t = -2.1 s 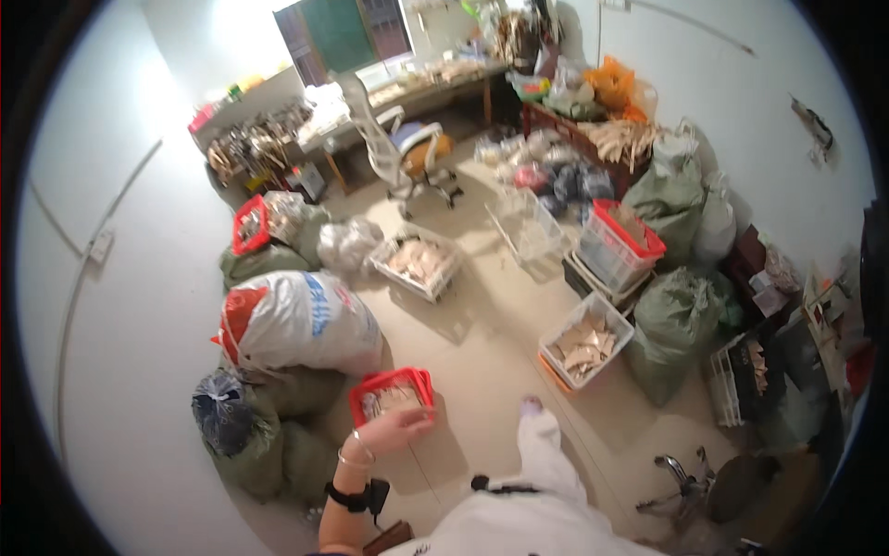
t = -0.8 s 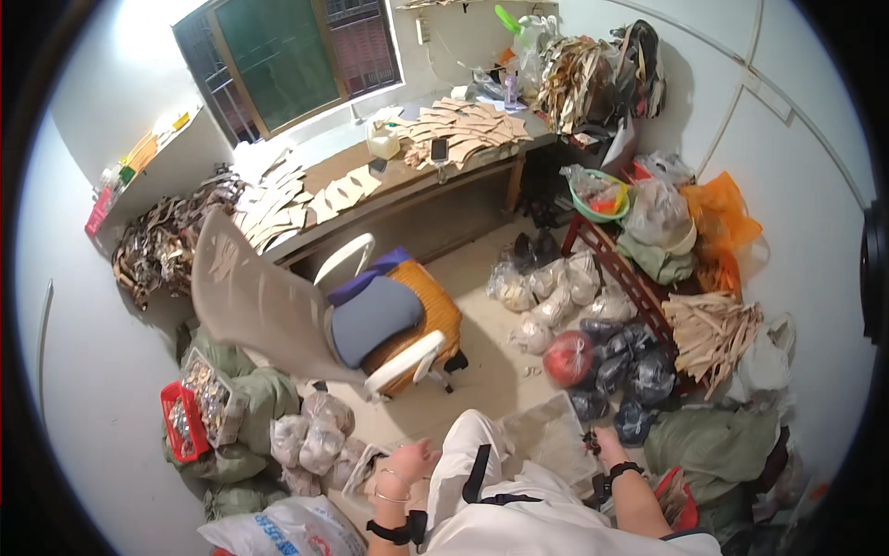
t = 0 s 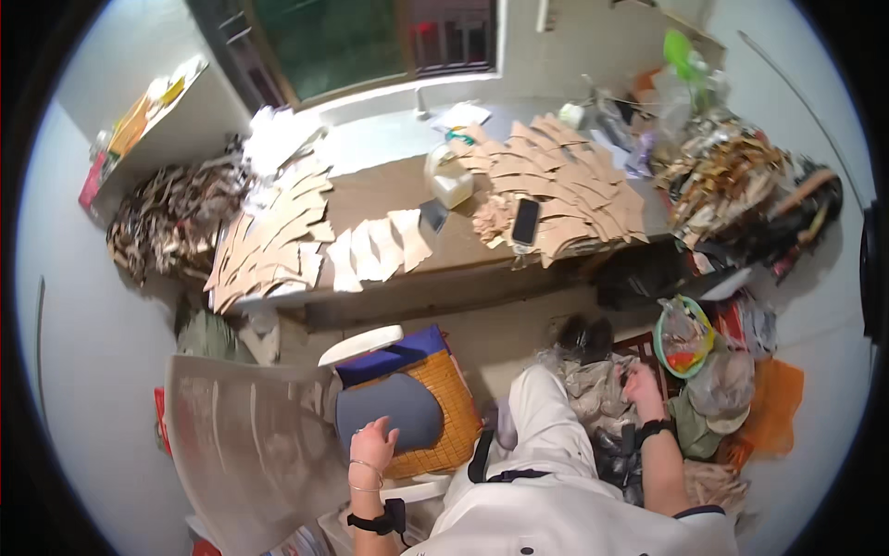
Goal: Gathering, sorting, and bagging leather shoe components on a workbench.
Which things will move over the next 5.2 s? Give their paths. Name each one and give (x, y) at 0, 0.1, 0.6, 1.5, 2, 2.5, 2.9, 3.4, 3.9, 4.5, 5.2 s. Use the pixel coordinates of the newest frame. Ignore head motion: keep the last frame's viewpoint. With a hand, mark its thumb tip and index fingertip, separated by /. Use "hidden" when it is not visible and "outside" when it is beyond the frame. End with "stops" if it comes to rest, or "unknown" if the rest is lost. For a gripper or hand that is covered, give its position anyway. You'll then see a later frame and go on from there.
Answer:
set of four tan leather pieces: (378, 247) (378, 247) (378, 247) (376, 258) (371, 255) (387, 264) (378, 260) (233, 290) stops
small dark snips: (626, 377) (636, 331) (666, 207) hidden hidden hidden hidden hidden hidden hidden hidden
left hand: (397, 434)/(387, 422) (389, 443)/(377, 435) (390, 335)/(368, 325) (361, 286)/(344, 274) (377, 276)/(366, 261) (360, 277)/(352, 287) (365, 266)/(361, 271) (236, 294)/(231, 299) (256, 288)/(252, 285) (323, 279)/(319, 263) (292, 273)/(293, 268)
right hand: (630, 368)/(626, 367) (641, 319)/(637, 320) (669, 201)/(667, 209) (418, 272)/(415, 252) (395, 271)/(390, 254) (428, 248)/(434, 246) (386, 262)/(389, 254) (274, 249)/(274, 235) (291, 246)/(290, 239) (303, 197)/(303, 185) (304, 229)/(305, 224)

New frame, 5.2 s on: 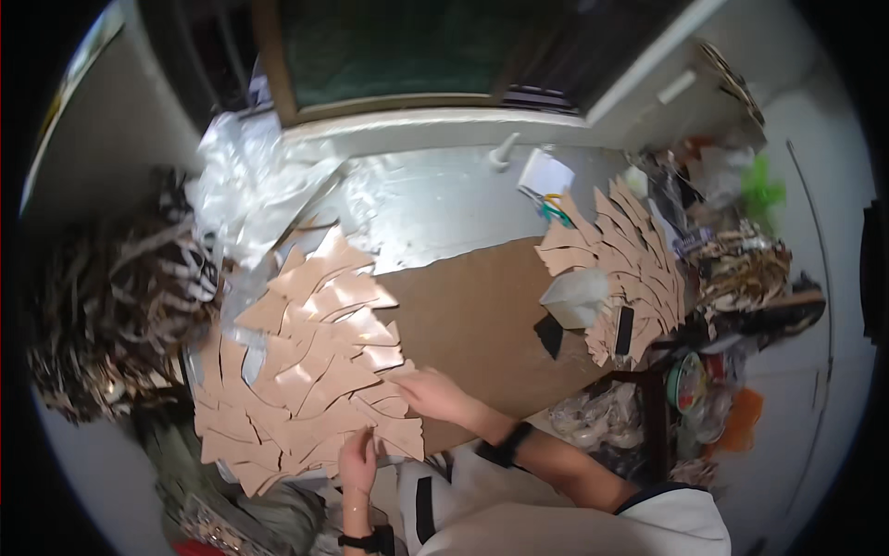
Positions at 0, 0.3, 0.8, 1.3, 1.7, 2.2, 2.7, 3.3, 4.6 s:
black smartphone with strap: (624, 331) (624, 331) (620, 327) (575, 368) (533, 343) (533, 342) (532, 342) (532, 342) (512, 273)
clear plastic bag: hidden hidden hidden hidden hidden (325, 467) (385, 507) (603, 467) (465, 499)
left hand: (376, 437)/(367, 423) (397, 501)/(383, 496) (529, 481)/(515, 472) (452, 516)/(438, 510) (376, 504)/(369, 498) (332, 474)/(331, 481) (450, 524)/(442, 525) (582, 488)/(575, 483) (446, 546)/(453, 550)
right hand: (391, 382)/(383, 367) (573, 416)/(567, 411) (607, 334)/(622, 322) (573, 355)/(568, 354) (521, 314)/(517, 303) (452, 425)/(445, 420) (413, 486)/(408, 478) (620, 437)/(607, 436) (511, 291)/(519, 277)

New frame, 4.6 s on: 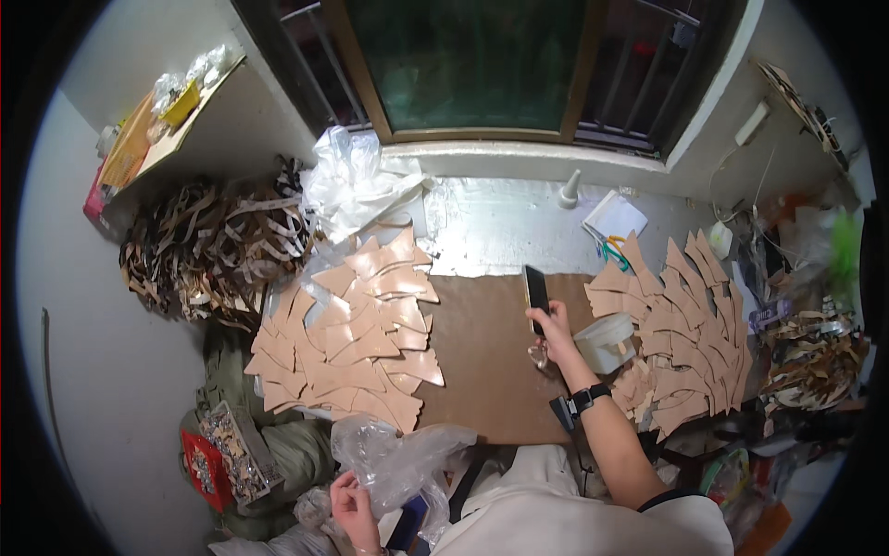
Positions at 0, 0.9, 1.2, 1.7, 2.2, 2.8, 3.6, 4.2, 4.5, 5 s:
black smartphone with strap: (536, 297) (532, 171) stops
clear plastic bag: (403, 466) (448, 391) (447, 374) (444, 362) (498, 404) (594, 461) (581, 469) (718, 451) (754, 414) (749, 406)
stack of tan leather pieces: (681, 406) (681, 406) (681, 406) (681, 406) (681, 406) (681, 406) (677, 383) (714, 343) (767, 356) (756, 405)
left hand: (363, 492)/(365, 498) (403, 423)/(406, 430) (407, 428)/(410, 430) (407, 392)/(414, 403) (370, 409)/(336, 388) (490, 513)/(487, 515) (571, 536)/outside (725, 469)/(716, 460) (748, 420)/(735, 405) (759, 446)/(759, 422)
right hand: (531, 313)/(548, 305) (520, 191)/(549, 176) (517, 194)/(546, 186) (491, 223)/(502, 204) (547, 381)/(529, 386) (650, 426)/(638, 421) (692, 371)/(682, 372) (724, 334)/(719, 334) (768, 373)/(756, 372) (751, 395)/(744, 401)

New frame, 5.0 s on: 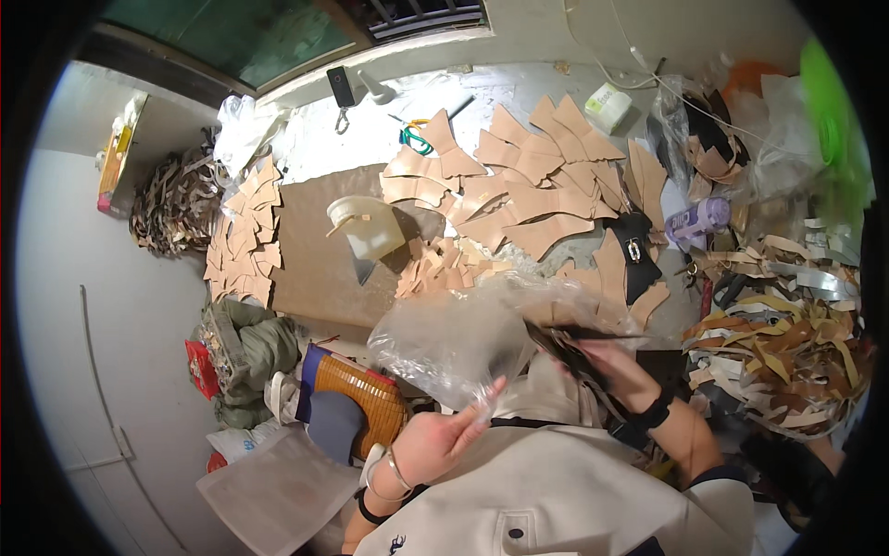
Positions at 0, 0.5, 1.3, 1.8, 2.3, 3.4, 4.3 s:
clear plastic bag: (465, 341) (481, 331) (511, 321) (490, 323) (482, 328) (458, 333) (468, 310)
stack of tan leather pieces: (567, 354) (511, 295) (531, 289) (504, 292) (488, 299) hidden hidden
bunch of tan and black leather pieces: (622, 278) (622, 278) (632, 276) (612, 268) (602, 266) (584, 365) hidden
tan leather piece: hidden hidden hidden hidden hidden (538, 289) (578, 297)
left hand: (485, 425)/(496, 381) (449, 434)/(445, 394) (450, 390)/(435, 346) (448, 400)/(434, 354) (444, 404)/(432, 363) (436, 370)/(437, 331) (381, 398)/(375, 354)
right hand: (566, 335)/(550, 339) (596, 300)/(588, 295) (627, 305)/(645, 302) (601, 303)/(656, 275) (599, 295)/(646, 292) (657, 362)/(647, 351) (579, 309)/(591, 285)

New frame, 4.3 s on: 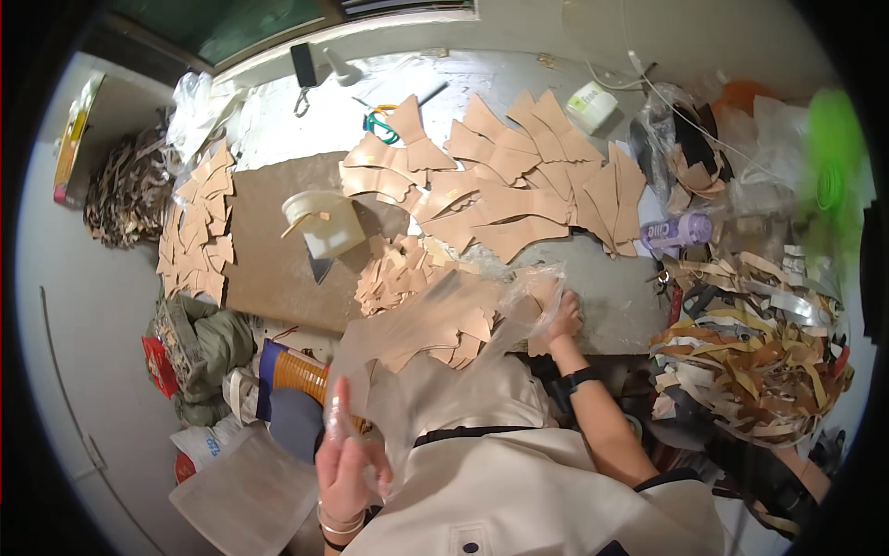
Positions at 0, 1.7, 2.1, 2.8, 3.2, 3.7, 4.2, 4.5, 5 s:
clear plastic bag: (438, 341) (472, 274) (456, 287) (406, 337) (438, 326) (440, 313) (456, 304) (452, 304) (430, 317)
bunch of tan leather pieces: (608, 202) (566, 207) (565, 203) (471, 328) hidden hidden hidden hidden hidden
bunch of tan and black leather pieces: hidden hidden hidden (474, 216) (474, 216) (496, 221) (541, 213) (526, 216) (550, 222)
left hand: (354, 442)/(340, 391) (429, 379)/(422, 343) (443, 390)/(427, 341) (438, 399)/(431, 343) (457, 432)/(457, 372) (461, 446)/(463, 381) (452, 433)/(454, 372) (448, 425)/(446, 365) (410, 392)/(400, 341)
right hand: (541, 311)/(553, 287) (572, 206)/(570, 187) (577, 206)/(582, 176) (462, 317)/(464, 312) (515, 262)/(498, 261) (525, 254)/(501, 229) (568, 227)/(566, 219) (529, 241)/(542, 220) (586, 238)/(595, 200)

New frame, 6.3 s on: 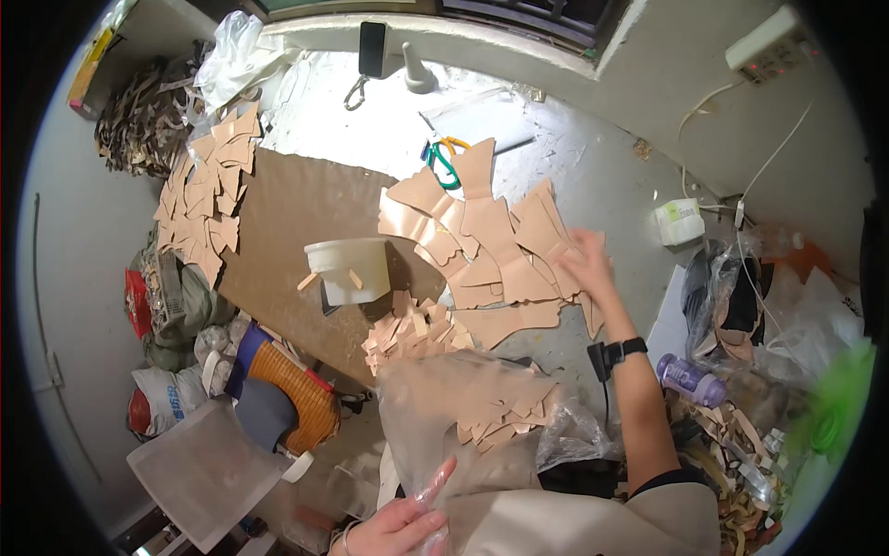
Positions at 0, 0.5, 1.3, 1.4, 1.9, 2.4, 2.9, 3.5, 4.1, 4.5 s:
clear plastic bag: (472, 410) (453, 426) (436, 449) (438, 450) (422, 478) (423, 472) (414, 432) (389, 415) (379, 405) (390, 398)
bunch of tan and black leather pieces: (545, 250) (554, 253) (583, 313) (597, 322) (509, 442) (479, 435) hidden hidden hidden hidden
bunch of tan leather pieces: (438, 206) (438, 206) (438, 206) (438, 206) (438, 206) (438, 206) (454, 234) (450, 213) (442, 218) (430, 229)
left hand: (441, 524)/(450, 530) (426, 520)/(434, 527) (415, 517)/(421, 466) (414, 516)/(421, 465) (402, 503)/(402, 450) (409, 512)/(406, 453) (424, 533)/(444, 485) (390, 512)/(416, 467) (387, 499)/(393, 508) (400, 492)/(398, 506)
right hand: (560, 258)/(573, 236) (582, 254)/(609, 253) (611, 322)/(618, 287) (625, 337)/(632, 298) (556, 418)/(541, 405) (520, 423)/(494, 417) (469, 264)/(515, 218) (555, 292)/(547, 256) (481, 222)/(502, 185) (444, 256)/(461, 188)

